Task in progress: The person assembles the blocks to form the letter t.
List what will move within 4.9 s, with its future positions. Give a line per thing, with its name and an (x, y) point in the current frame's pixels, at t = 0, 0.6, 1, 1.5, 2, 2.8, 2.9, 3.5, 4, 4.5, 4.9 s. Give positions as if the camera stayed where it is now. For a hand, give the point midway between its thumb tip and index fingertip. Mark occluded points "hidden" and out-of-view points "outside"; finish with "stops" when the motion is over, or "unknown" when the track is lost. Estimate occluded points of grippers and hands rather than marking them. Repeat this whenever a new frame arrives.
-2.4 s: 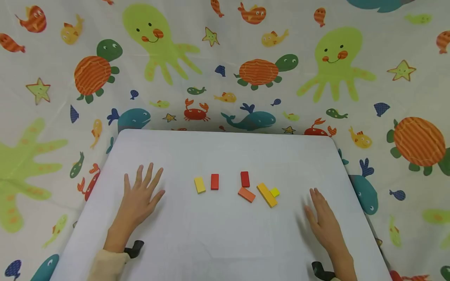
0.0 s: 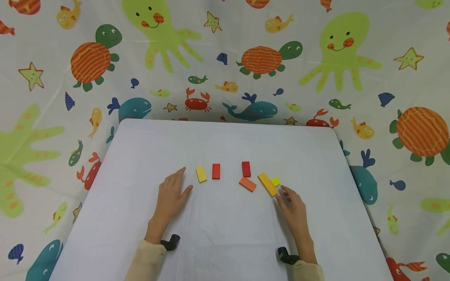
long golden yellow block: (268, 184) (268, 184) (268, 184) (268, 184) (268, 185) (265, 185) (263, 184) (254, 183) (246, 184) (240, 185) (237, 186)
left hand: (184, 178) (189, 178) (193, 178) (199, 177) (201, 176) (204, 174) (204, 174) (208, 174) stops
right hand: (276, 193) (271, 193) (270, 193) (269, 193) (268, 193) (264, 193) (263, 193) (253, 192) (246, 192) (240, 192) (237, 195)

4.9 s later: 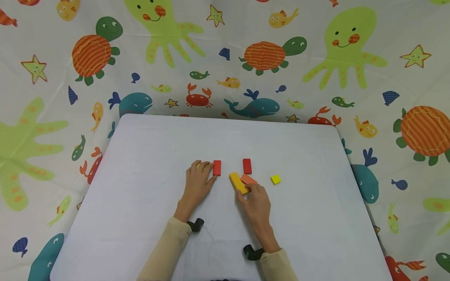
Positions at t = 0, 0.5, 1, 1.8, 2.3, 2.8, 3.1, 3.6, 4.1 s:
left hand: (210, 171) (211, 173) (221, 180) (226, 183) (228, 189) stops
right hand: (238, 192) (235, 194) (232, 195) (231, 195) (240, 183) (243, 168) (243, 165) stops

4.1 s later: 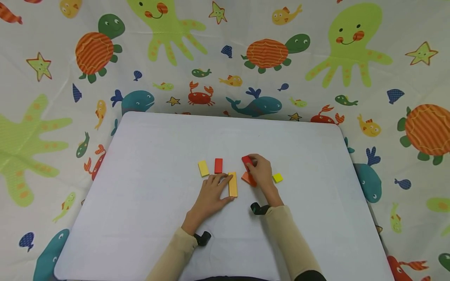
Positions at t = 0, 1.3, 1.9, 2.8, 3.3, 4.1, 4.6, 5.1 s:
dark red block: (247, 162) (239, 165) stops
left hand: (229, 188) (229, 188) (229, 187) (229, 188) (227, 185) (215, 165) (217, 165) (220, 165)
right hand: (244, 160) (235, 164) (235, 167) (231, 170) stops

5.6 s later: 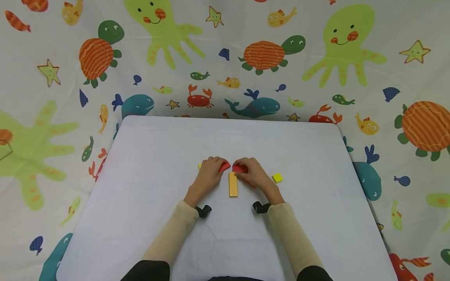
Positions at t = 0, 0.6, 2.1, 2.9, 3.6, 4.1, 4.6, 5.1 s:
left hand: (221, 167) (221, 167) (226, 169) (207, 166) (205, 169) (213, 169) (214, 169) (217, 167)

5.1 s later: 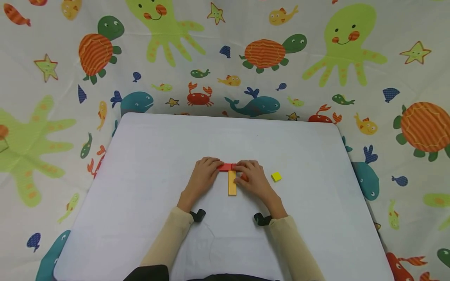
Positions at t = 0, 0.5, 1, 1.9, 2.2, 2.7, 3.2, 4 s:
left hand: (217, 167) (224, 164) (225, 165) (229, 169) (230, 170) (229, 169) (228, 166) (207, 168)
right hand: (230, 175) (231, 182) (226, 187) (230, 192) (230, 192) unknown

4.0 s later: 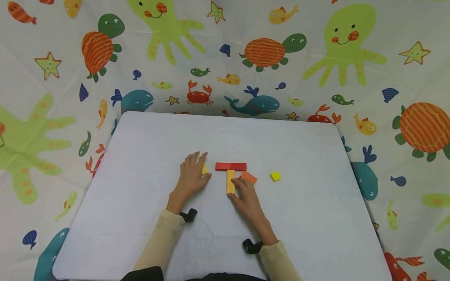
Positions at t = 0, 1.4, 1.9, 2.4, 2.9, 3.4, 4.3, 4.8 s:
pale yellow rectangular block: (204, 168) (207, 160) (219, 152) (228, 152) stops
left hand: (204, 164) (204, 161) (217, 153) (226, 155) stops

